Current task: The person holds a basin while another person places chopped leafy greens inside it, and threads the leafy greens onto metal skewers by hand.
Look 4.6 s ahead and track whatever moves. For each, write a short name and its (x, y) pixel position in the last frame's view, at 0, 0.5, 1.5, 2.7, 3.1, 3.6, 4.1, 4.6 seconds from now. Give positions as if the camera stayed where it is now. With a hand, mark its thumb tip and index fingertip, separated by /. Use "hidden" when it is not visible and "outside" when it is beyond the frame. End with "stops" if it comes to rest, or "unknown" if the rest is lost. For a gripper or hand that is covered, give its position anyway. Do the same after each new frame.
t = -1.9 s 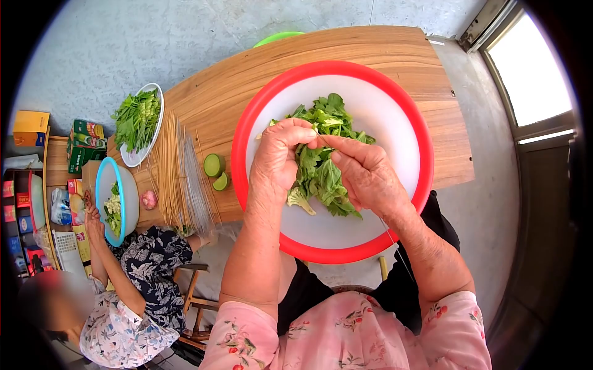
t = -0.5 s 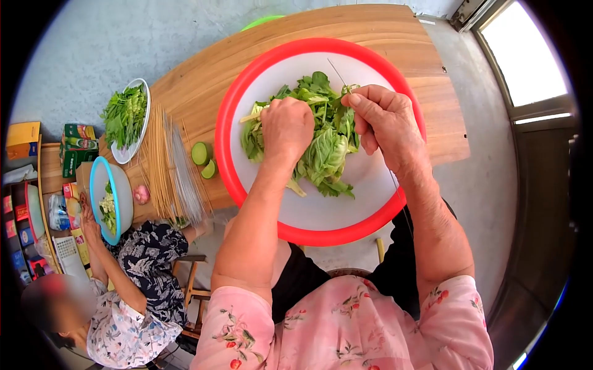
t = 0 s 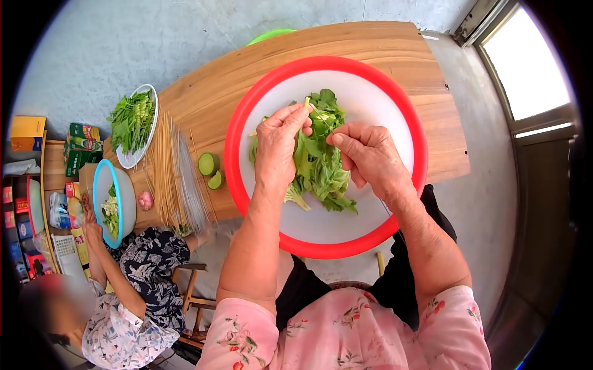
thin metal skewer: (378, 196) (378, 197) (376, 195) (379, 197) (371, 186) (372, 184) (378, 179) (381, 175)
large celery sprig: (304, 143) (303, 142) (300, 146) (297, 152) (292, 153) (287, 154) (304, 158) (307, 154)
left hand: (307, 109)/(311, 108) (306, 110)/(309, 106) (295, 109)/(307, 111) (302, 115)/(312, 118) (298, 116)/(308, 116) (293, 118)/(298, 118) (315, 127)/(321, 125) (313, 126)/(316, 121)
right hand: (338, 138)/(332, 146) (336, 139)/(331, 147) (334, 138)/(329, 148) (338, 146)/(332, 153) (333, 143)/(330, 150) (332, 146)/(334, 151) (333, 136)/(334, 145) (337, 138)/(338, 134)

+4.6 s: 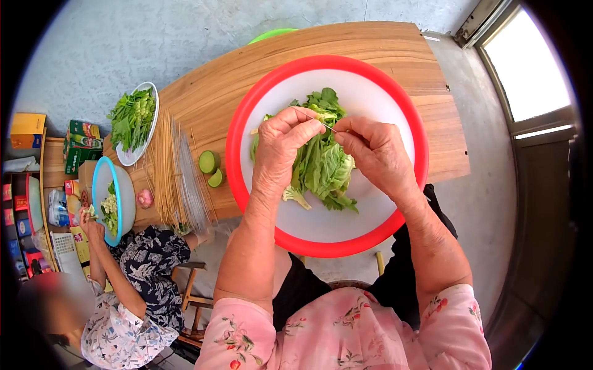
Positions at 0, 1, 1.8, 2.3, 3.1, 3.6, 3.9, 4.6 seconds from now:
thin metal skewer: (385, 174) (376, 98) (439, 113) (447, 112) (447, 115) (445, 115) (442, 117) (441, 119)
large celery sprig: (310, 153) (300, 142) (378, 130) (395, 128) (394, 133) (396, 136) (394, 137) (391, 139)
dark green leaf: hidden hidden hidden (273, 112) hidden hidden (268, 123) (285, 153)
left hand: (317, 124)/(320, 120) (287, 110)/(290, 106) (292, 133)/(290, 119) (270, 108)/(271, 110) (306, 142)/(301, 137) (286, 125)/(285, 120) (254, 104)/(260, 101) (293, 130)/(295, 133)
right hand: (341, 137)/(342, 133) (332, 130)/(339, 115) (416, 85)/(397, 90) (429, 84)/(411, 88) (427, 88)/(410, 92) (426, 90)/(409, 95) (423, 91)/(405, 97) (420, 92)/(403, 98)

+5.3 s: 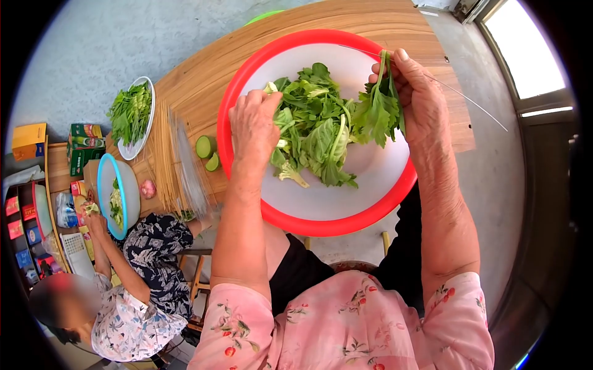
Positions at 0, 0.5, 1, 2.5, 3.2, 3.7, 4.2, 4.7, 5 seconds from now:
thin metal skewer: (432, 78) (435, 79) (433, 78) (394, 88) (400, 92) (398, 90) (395, 87) (388, 85) (382, 83)
large celery sprig: (379, 105) (382, 102) (379, 105) (332, 120) (336, 121) (335, 125) (333, 129) (330, 131) (326, 131)
slender celery sprig: hidden hidden (295, 96) (294, 103) (299, 107) (299, 108) (297, 113) stops
left hand: (272, 115)/(282, 107) (302, 104)/(300, 93) (282, 90)/(281, 79) (285, 85)/(283, 77) (289, 87)/(286, 82) (288, 88)/(286, 84) (287, 96)/(285, 89) stops
right hand: (402, 53)/(388, 60) (409, 53)/(393, 60) (403, 52)/(387, 61) (338, 71)/(327, 82) (343, 75)/(333, 80) unknown

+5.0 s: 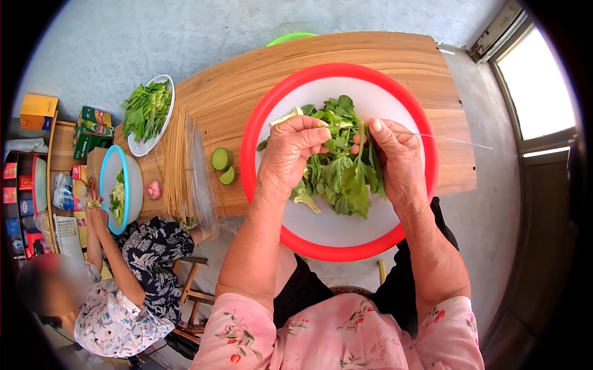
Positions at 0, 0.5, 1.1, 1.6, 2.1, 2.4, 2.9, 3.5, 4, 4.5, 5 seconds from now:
thin metal skewer: (414, 134) (401, 136) (391, 133) (370, 134) (366, 136) (369, 144) (369, 148) (446, 138) (467, 136) stops
large celery sprig: (359, 170) (346, 172) (335, 160) (316, 159) (321, 162) (324, 170) (327, 176) (386, 143) (415, 137) (420, 143) (424, 142)
slender celery sprig: (329, 148) (323, 159) (313, 155) (298, 159) (304, 163) (306, 177) (307, 184) (369, 136) (397, 126) (402, 131) (405, 131)
cauliflower floret: (306, 199) (306, 199) (306, 199) (306, 199) (306, 199) (306, 199) (306, 199) (306, 199) (306, 199) (331, 168) (332, 213)
left hand: (323, 131)/(323, 126) (323, 135)/(323, 130) (314, 125)/(316, 118) (304, 123)/(308, 125) (305, 125)/(311, 122) (306, 132)/(313, 129) (305, 136)/(311, 132) (308, 132)/(303, 117) (328, 173)/(333, 166) (326, 176)/(317, 174) (296, 164)/(292, 153)
right hand: (374, 121)/(364, 128) (359, 124)/(350, 131) (349, 125)/(342, 120) (332, 126)/(326, 119) (335, 126)/(329, 120) (337, 133)/(330, 127) (341, 136)/(333, 129) (409, 113)/(400, 106) (441, 109)/(429, 102) (446, 111)/(435, 105) (449, 111)/(438, 104)

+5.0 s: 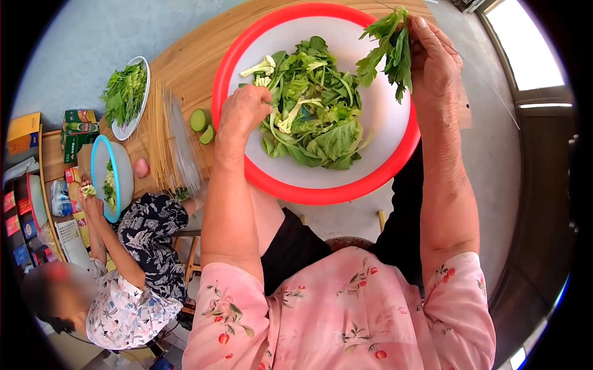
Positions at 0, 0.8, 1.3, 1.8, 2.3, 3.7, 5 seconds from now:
thin metal skewer: (452, 51) (437, 39) (435, 36) (433, 37) (437, 42) (398, 41) (396, 64)
large celery sprig: (400, 57) (383, 49) (381, 48) (376, 50) (383, 54) (347, 69) (319, 78)
slender celery sprig: (375, 48) (359, 42) (358, 39) (353, 43) (358, 46) (327, 68) hidden
left hand: (270, 107)/(265, 97) (299, 118)/(302, 110) (283, 77)/(281, 70) (273, 82)/(280, 81) (269, 85)/(274, 76) (270, 55)/(274, 50) (269, 49)/(272, 45)
right hand: (421, 22)/(407, 18) (401, 13)/(390, 13) (401, 11)/(387, 9) (395, 13)/(382, 13) (402, 16)/(388, 14) (351, 28)/(344, 29) (317, 51)/(317, 47)

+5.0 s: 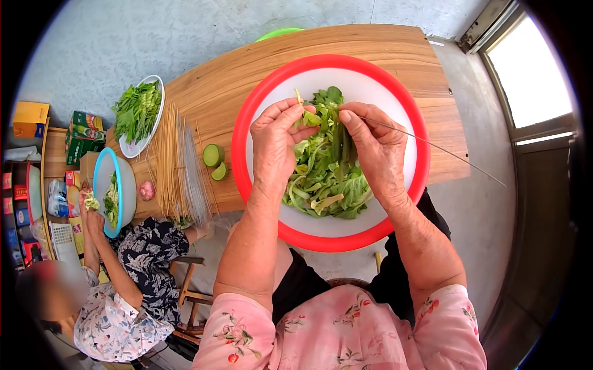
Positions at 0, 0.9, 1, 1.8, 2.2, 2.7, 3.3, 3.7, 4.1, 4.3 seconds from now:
thin metal skewer: (412, 136) (410, 142) (410, 142) (411, 133) (408, 131) (404, 135) (396, 130) (388, 124) (412, 104) (418, 101)
large celery sprig: (344, 143) (341, 147) (341, 147) (341, 146) (337, 148) (333, 155) (334, 153) (335, 152) (372, 132) (377, 129)
small pale celery sprig: (308, 115) (304, 118) (304, 117) (296, 125) (292, 127) (311, 126) (320, 123) (321, 128) (358, 101) (363, 98)
left hand: (298, 105)/(300, 101) (295, 107)/(297, 104) (295, 108)/(297, 103) (294, 111)/(292, 110) (292, 115)/(290, 114) (309, 120)/(308, 115) (314, 127)/(314, 120) (309, 127)/(312, 123) (282, 126)/(284, 124) (288, 141)/(282, 139)
right hand: (345, 117)/(345, 113) (341, 122)/(341, 114) (341, 121)/(341, 115) (344, 116)/(341, 113) (341, 117)/(340, 115) (345, 119)/(341, 118) (337, 121)/(333, 118) (347, 117)/(341, 117) (397, 95)/(385, 93) (406, 92)/(391, 89)

